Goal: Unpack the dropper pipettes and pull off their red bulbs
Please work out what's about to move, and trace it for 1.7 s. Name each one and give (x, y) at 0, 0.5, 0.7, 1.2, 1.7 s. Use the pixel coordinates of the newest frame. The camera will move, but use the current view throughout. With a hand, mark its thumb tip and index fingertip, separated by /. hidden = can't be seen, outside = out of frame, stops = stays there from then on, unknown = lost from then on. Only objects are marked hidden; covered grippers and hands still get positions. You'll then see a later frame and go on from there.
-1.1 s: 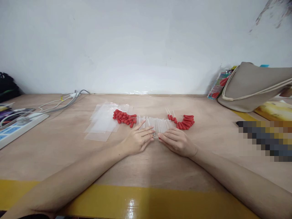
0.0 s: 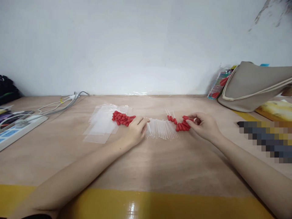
left hand: (144, 124)/(150, 122) (156, 133)/(158, 130) (159, 139)/(158, 128) (159, 140)/(158, 129) (165, 139)/(161, 127)
right hand: (188, 120)/(187, 118) (184, 125)/(183, 127) (184, 124)/(183, 125) (176, 116)/(179, 120) unknown

